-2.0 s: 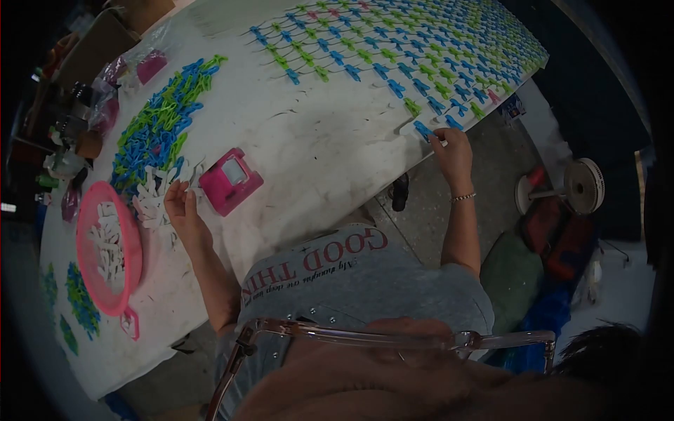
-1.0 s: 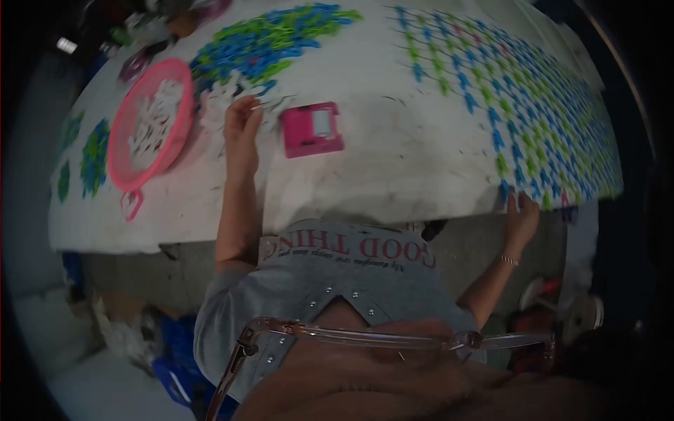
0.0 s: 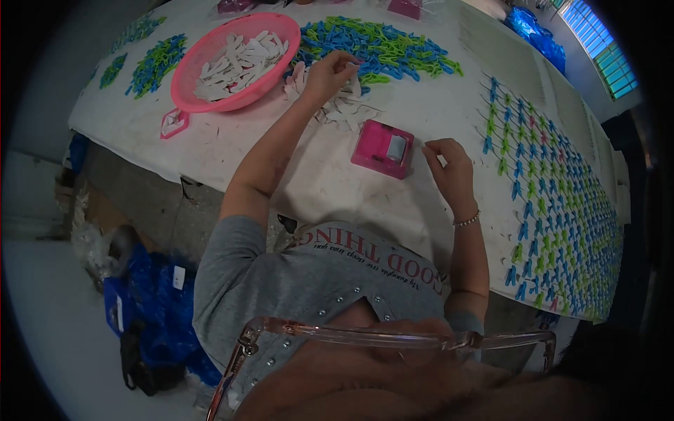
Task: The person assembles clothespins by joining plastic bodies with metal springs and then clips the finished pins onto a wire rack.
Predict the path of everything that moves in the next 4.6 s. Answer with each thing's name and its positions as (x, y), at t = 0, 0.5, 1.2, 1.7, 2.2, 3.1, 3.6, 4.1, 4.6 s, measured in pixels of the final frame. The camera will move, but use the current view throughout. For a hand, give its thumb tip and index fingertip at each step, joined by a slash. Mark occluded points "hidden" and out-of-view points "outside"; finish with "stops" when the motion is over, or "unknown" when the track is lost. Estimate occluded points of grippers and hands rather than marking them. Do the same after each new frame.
green clothespin: hidden hidden hidden hidden hidden hidden hidden (437, 119) (406, 146)
white strip: (354, 80) (393, 129) (396, 145) (417, 137) (392, 141) (403, 116) (376, 111) (383, 127) (387, 134)
left hand: (356, 68)/(352, 63) (382, 117)/(386, 112) (382, 145)/(383, 142) (402, 150)/(399, 143) (380, 140)/(384, 127) (389, 138)/(383, 122) (370, 131)/(365, 113) (377, 141)/(378, 123) (380, 150)/(380, 129)
right hand: (428, 151)/(430, 147) (404, 141)/(404, 135) (418, 159)/(416, 151) (414, 148)/(420, 129) (402, 152)/(403, 138) (433, 124)/(431, 109) (386, 83)/(380, 76) (440, 119)/(443, 107) (416, 163)/(418, 150)

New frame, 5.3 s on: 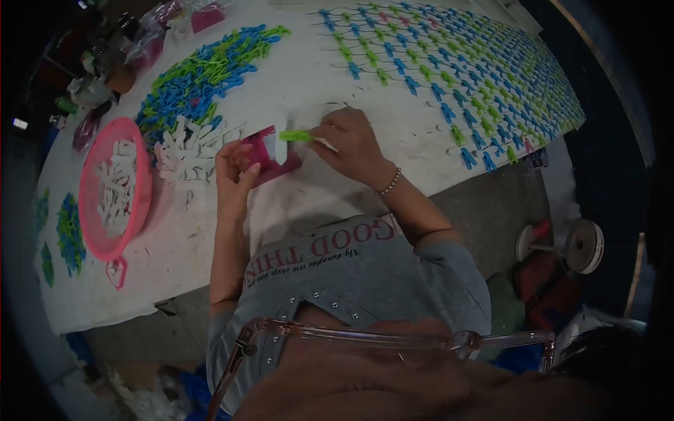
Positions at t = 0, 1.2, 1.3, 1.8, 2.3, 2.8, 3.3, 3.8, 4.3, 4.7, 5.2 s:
green clothespin: (296, 136) (423, 106) stops
white strip: (280, 141) (418, 101) stops
white strip: hidden hidden hidden hidden (217, 115) (248, 148) (256, 152) (272, 130) (252, 153) (266, 149) (282, 134)
left hand: (257, 165)/(243, 144) (231, 156)/(218, 145) (219, 156)/(206, 147) (212, 137)/(212, 132) (218, 122)/(215, 116) (228, 151)/(226, 145) (243, 163)/(238, 160) (269, 149)/(266, 147) (244, 161)/(236, 148) (252, 161)/(244, 152) (277, 149)/(270, 138)
right hand: (313, 148)/(313, 138) (425, 109)/(433, 108) (425, 107)/(436, 105) (361, 107)/(367, 99) (278, 125)/(276, 116) (266, 144)/(260, 138) (280, 146)/(271, 144) (278, 131)/(269, 114) (267, 151)/(256, 138) (286, 148)/(275, 134) (297, 132)/(281, 118)

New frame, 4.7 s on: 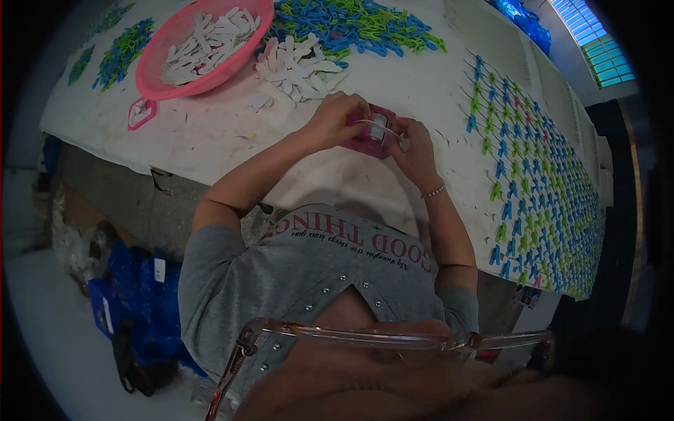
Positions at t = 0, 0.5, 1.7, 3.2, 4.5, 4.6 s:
blue clothespin: hidden hidden (409, 81) (427, 156) (497, 214) (497, 214)
white strip: (381, 127) (409, 129) (355, 92) (410, 148) (498, 207) (499, 207)
left hand: (363, 127)/(365, 114) (390, 135)/(393, 122) (348, 114)/(344, 95) (387, 144)/(389, 118) (332, 96)/(323, 82) (332, 96)/(322, 80)
right hand: (394, 139)/(396, 123) (423, 139)/(424, 120) (415, 87)/(419, 74) (430, 174)/(440, 171) (495, 219)/(503, 223) (495, 218)/(502, 222)

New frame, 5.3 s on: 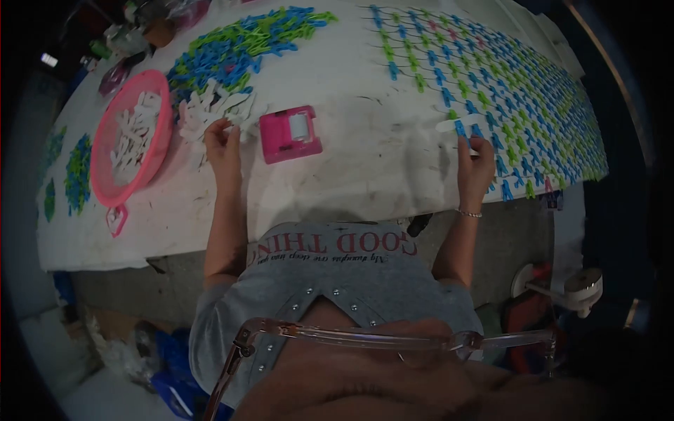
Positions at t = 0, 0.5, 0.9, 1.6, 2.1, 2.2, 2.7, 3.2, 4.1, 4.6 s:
blue clothespin: (460, 129) (317, 115) (309, 122) (319, 123) (318, 142) (325, 147) (437, 140) (461, 143) (442, 151) (442, 151)
white strip: (457, 123) (313, 111) (298, 122) (310, 121) (305, 138) (310, 141) (432, 130) (459, 134) (447, 138) (439, 141)
left hand: (236, 128)/(225, 120) (233, 128)/(221, 122) (236, 129)/(223, 121) (236, 129)/(223, 122) (312, 146)/(299, 118) (319, 152)/(309, 123) (276, 129)/(261, 110) (232, 128)/(223, 122) (236, 100)/(235, 92) (227, 95)/(222, 80)
right hand: (463, 137)/(470, 143) (326, 122)/(325, 109) (325, 127)/(323, 111) (336, 126)/(334, 111) (337, 152)/(340, 141) (340, 157)/(344, 147) (440, 151)/(447, 150) (462, 151)/(469, 152) (367, 115)/(373, 100) (292, 111)/(290, 102)

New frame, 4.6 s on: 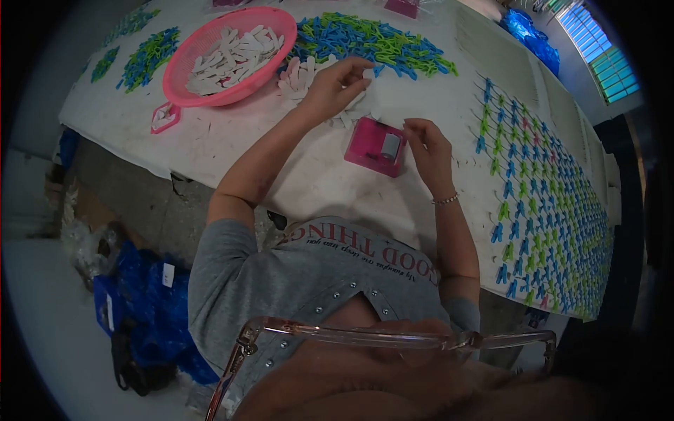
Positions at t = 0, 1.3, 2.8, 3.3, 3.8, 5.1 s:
white strip: (370, 78) (411, 142) (417, 149) (374, 97) (372, 95) (419, 177)
left hand: (366, 83)/(369, 68) (389, 142)/(390, 136) (396, 150)/(401, 139) (369, 117)/(361, 102) (362, 114)/(356, 99) (399, 188)/(406, 167)
right hand: (407, 132)/(409, 124) (427, 148)/(426, 139) (431, 159)/(430, 142) (417, 113)/(419, 105) (401, 80)/(409, 81) (433, 215)/(441, 201)

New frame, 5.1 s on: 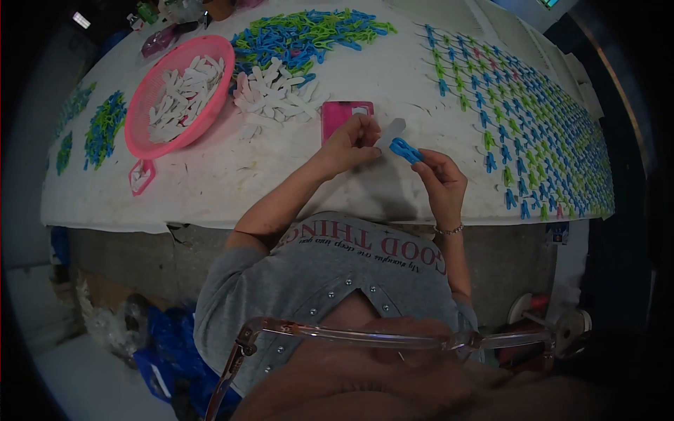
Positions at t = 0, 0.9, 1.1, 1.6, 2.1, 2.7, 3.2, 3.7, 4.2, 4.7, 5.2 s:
pink roller applicator: (345, 120) (345, 120) (345, 120) (345, 120) (345, 120) (348, 125) (346, 137) (346, 137) stops
blue clothespin: (405, 152) (467, 176) (491, 193) (501, 187) (500, 184) (493, 186) stops
white strip: (390, 136) (459, 165) (486, 182) (497, 178) (497, 175) (491, 176) stops
white strip: hidden hidden hidden hidden hidden hidden hidden (272, 71) (351, 117) (350, 128) (381, 122)
left hand: (377, 154)/(375, 132) (391, 181)/(394, 155) (388, 196)/(390, 178) (389, 196)/(391, 184) (389, 196)/(391, 183) (309, 149)/(306, 144) (290, 113)/(279, 113) (267, 78)/(261, 76) (335, 112)/(333, 107) (333, 134)/(331, 128) (364, 135)/(362, 131)
right hand: (418, 167)/(421, 151) (462, 188)/(460, 185) (490, 201)/(484, 201) (502, 193)/(495, 193) (499, 194)/(494, 199) (363, 145)/(370, 95) (363, 159)/(370, 107) (359, 161)/(367, 107) (366, 125)/(363, 118) (373, 132)/(368, 127) (388, 118)/(389, 98)

